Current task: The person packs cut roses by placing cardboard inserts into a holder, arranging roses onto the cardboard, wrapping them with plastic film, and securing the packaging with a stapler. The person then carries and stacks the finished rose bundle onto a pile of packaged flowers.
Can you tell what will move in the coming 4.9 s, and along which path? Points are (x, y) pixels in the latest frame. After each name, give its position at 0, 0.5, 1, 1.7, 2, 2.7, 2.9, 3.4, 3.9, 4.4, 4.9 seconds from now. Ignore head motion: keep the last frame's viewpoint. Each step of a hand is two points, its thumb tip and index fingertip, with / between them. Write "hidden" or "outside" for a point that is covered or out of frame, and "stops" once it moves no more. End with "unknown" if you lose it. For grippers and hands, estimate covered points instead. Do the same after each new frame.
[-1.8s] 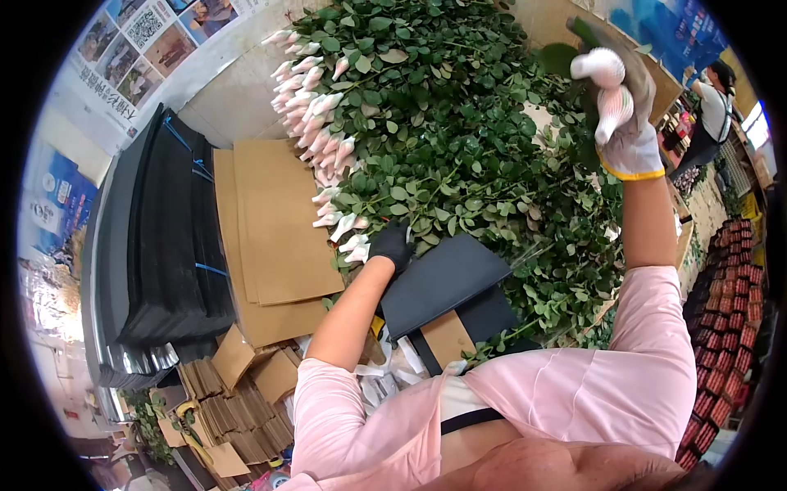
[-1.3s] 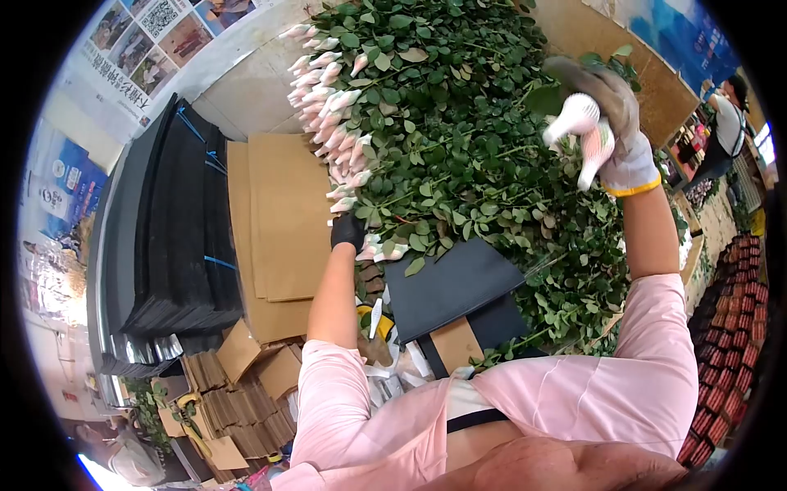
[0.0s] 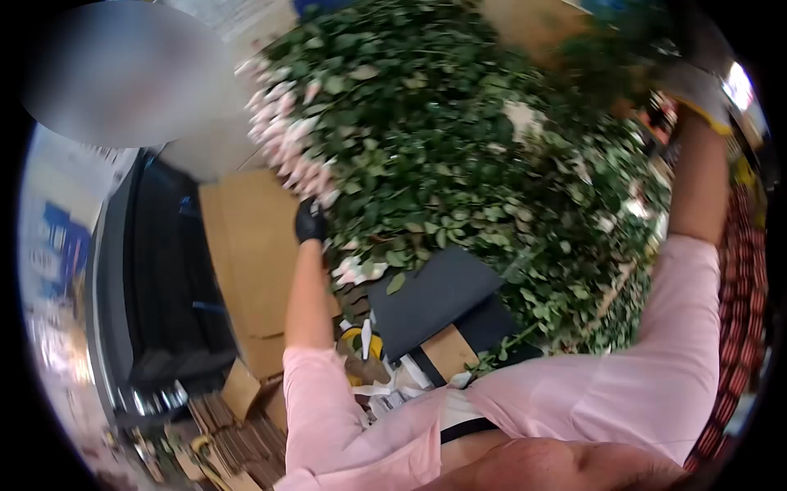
bunch of pink roses: hidden (652, 66) (445, 63) (505, 193) (416, 340) (422, 354) (424, 320) (381, 355) (481, 105) (583, 134) (504, 356)
left hand: (319, 204)/(316, 198) (332, 188)/(320, 171) (299, 212)/(274, 207) (329, 253)/(331, 237) (384, 349)/(374, 324) (393, 396)/(385, 385) (370, 402)/(351, 390) (403, 405)/(384, 396) (376, 426)/(371, 421) (443, 397)/(439, 387) (437, 391)/(437, 381)
right hand: (579, 69)/(560, 39) (626, 53)/(603, 23) (438, 60)/(411, 56) (493, 190)/(447, 98) (417, 329)/(377, 318) (434, 331)/(410, 314) (436, 303)/(415, 288) (398, 332)/(375, 316) (446, 232)/(422, 201) (589, 103)/(558, 93) (507, 340)/(472, 324)

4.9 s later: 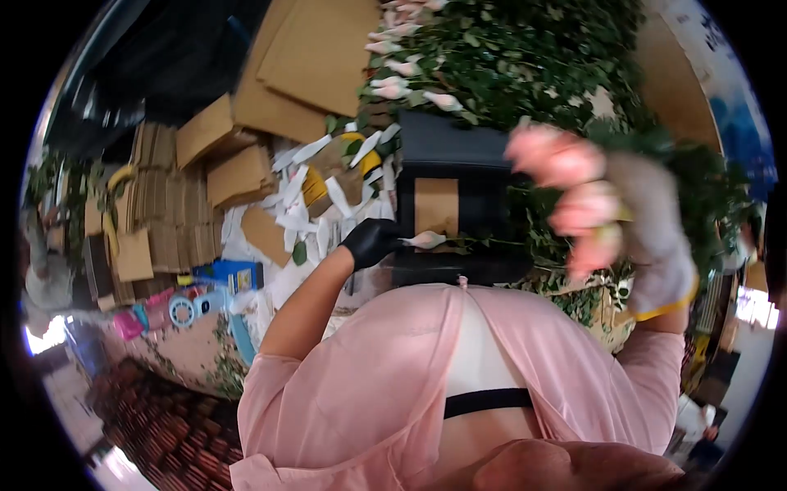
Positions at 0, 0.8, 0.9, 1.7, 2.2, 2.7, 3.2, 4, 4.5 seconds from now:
bunch of pink roses: (572, 190) (448, 236) (452, 234) (439, 226) (432, 208) (453, 212) (431, 203) (432, 210) (427, 211)
left hand: (398, 246)/(405, 236) (417, 252)/(418, 194) (421, 248)/(428, 197) (425, 242)/(437, 215) (423, 239)/(432, 216) (427, 227)/(435, 206) (427, 226)/(436, 204) (425, 222)/(436, 195) (420, 238)/(434, 211)
right hand: (594, 168)/(560, 143) (465, 241)/(461, 232) (471, 239)/(467, 226) (465, 221)/(450, 203) (462, 204)/(445, 186) (501, 201)/(502, 192) (460, 192)/(467, 190) (459, 206)/(453, 186) (535, 143)/(538, 116)

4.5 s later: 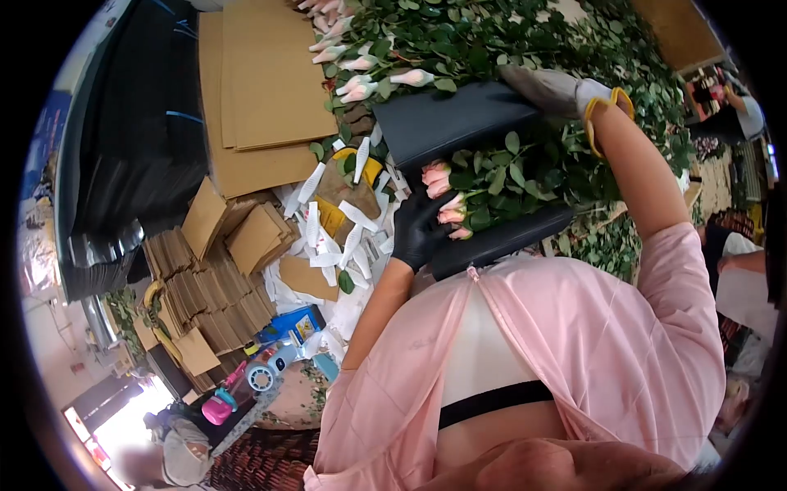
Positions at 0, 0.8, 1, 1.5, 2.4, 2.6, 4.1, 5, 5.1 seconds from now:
black wrapping sheet: (455, 120) (476, 186) (478, 185) (480, 183) stops
small cardboard insert: hidden hidden hidden hidden (253, 224) (273, 221) (465, 191) stops
left hand: (449, 226)/(452, 195) (423, 256)/(425, 227) (433, 262)/(444, 244) (444, 265)/(441, 242) (446, 253)/(447, 246) (444, 254)/(445, 247) (456, 234)/(457, 219) (453, 223)/(460, 216) (456, 223)/(459, 217)
right hand: (523, 80)/(511, 51) (472, 232)/(437, 217) (471, 227)/(437, 214) (383, 293)/(383, 284) (283, 226)/(285, 210) (289, 204)/(280, 185) (520, 52)/(518, 47) outside unknown

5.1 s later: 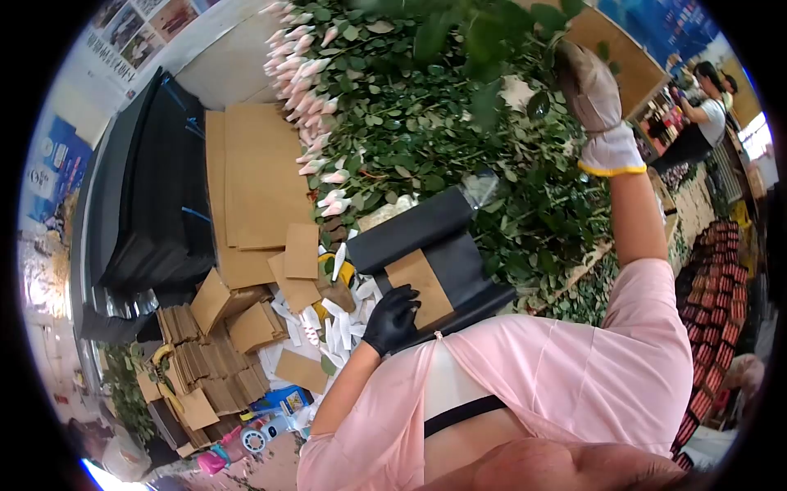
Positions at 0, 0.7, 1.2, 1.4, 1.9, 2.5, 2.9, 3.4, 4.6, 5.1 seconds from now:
bunch of pink roses: hidden hidden hidden hidden hidden hidden (300, 149) (315, 96) (287, 169) (273, 163)
left hand: (414, 312)/(417, 306) (410, 315)/(418, 298) (419, 321)/(428, 307) (424, 326)/(430, 305) (425, 327)/(431, 310) (426, 329)/(432, 308) (426, 328)/(431, 312) (303, 235)/(314, 235) (285, 179)/(316, 179) (242, 163)/(262, 143)
right hand: (566, 68)/(554, 45) (451, 311)/(443, 306) (464, 277)/(458, 265) (543, 261)/(530, 242) (537, 257)/(537, 255) (528, 256)/(527, 250) (400, 110)/(384, 114) (344, 100)/(344, 93) (329, 151)/(299, 150) (425, 111)/(423, 111)

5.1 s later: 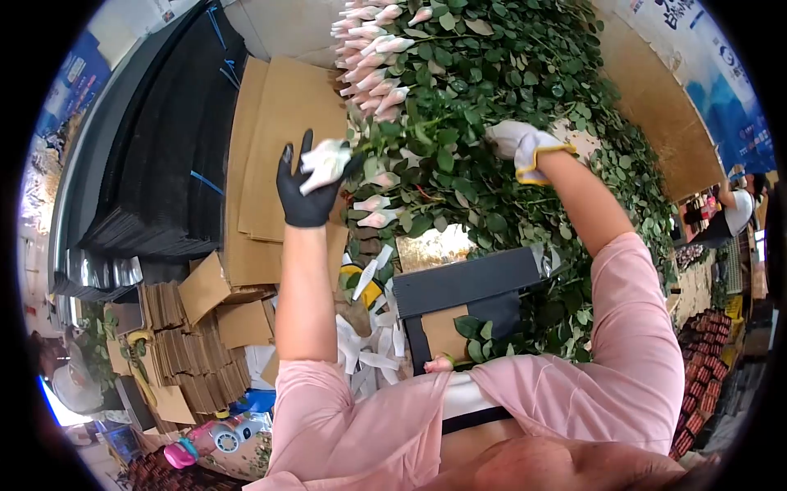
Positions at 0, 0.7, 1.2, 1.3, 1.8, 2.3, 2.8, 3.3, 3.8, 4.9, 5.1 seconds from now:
bunch of pink roses: (325, 163) (326, 161) (330, 188) (330, 188) (330, 188) (330, 188) (381, 206) (418, 294) (378, 320) (427, 311) (410, 430)
left hand: (283, 148)/(312, 128) (359, 165)/(338, 138) (373, 207)/(373, 194) (379, 204)/(379, 189) (462, 165)/(454, 120) (345, 196)/(334, 154) (387, 225)/(380, 186) (336, 289)/(335, 254) (345, 388)/(305, 361) (396, 410)/(355, 389) (424, 463)/(379, 438)
right hand: (498, 145)/(494, 143) (536, 148)/(526, 138) (727, 250)/(730, 235) (740, 271)/(742, 264) (510, 172)/(494, 99) (464, 100)/(443, 80) (380, 213)/(366, 186) (425, 270)/(407, 238) (408, 283)/(374, 275) (460, 256)/(434, 193) (517, 343)/(512, 312)

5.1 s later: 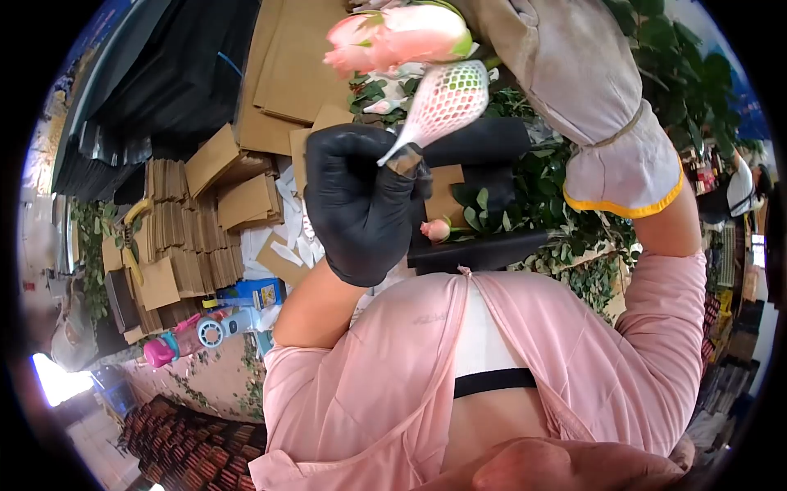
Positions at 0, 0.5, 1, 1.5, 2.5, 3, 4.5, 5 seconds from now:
bunch of pink roses: (418, 61) (478, 181) (432, 204) (433, 206) (439, 194) (454, 195) (431, 192) (430, 192)
left hand: (428, 175)/(382, 148) (435, 236)/(450, 218) (445, 236)/(431, 219) (440, 210)/(429, 216) (438, 221)/(441, 196) (434, 207)/(443, 189) (434, 230)/(439, 202) (433, 228)/(438, 202)
right hand: (493, 31)/(484, 8) (499, 186)/(492, 178) (458, 204)/(446, 190) (466, 201)/(457, 188) (462, 184)/(452, 174) (494, 184)/(488, 168) (465, 228)/(461, 226) (455, 202)/(452, 191)

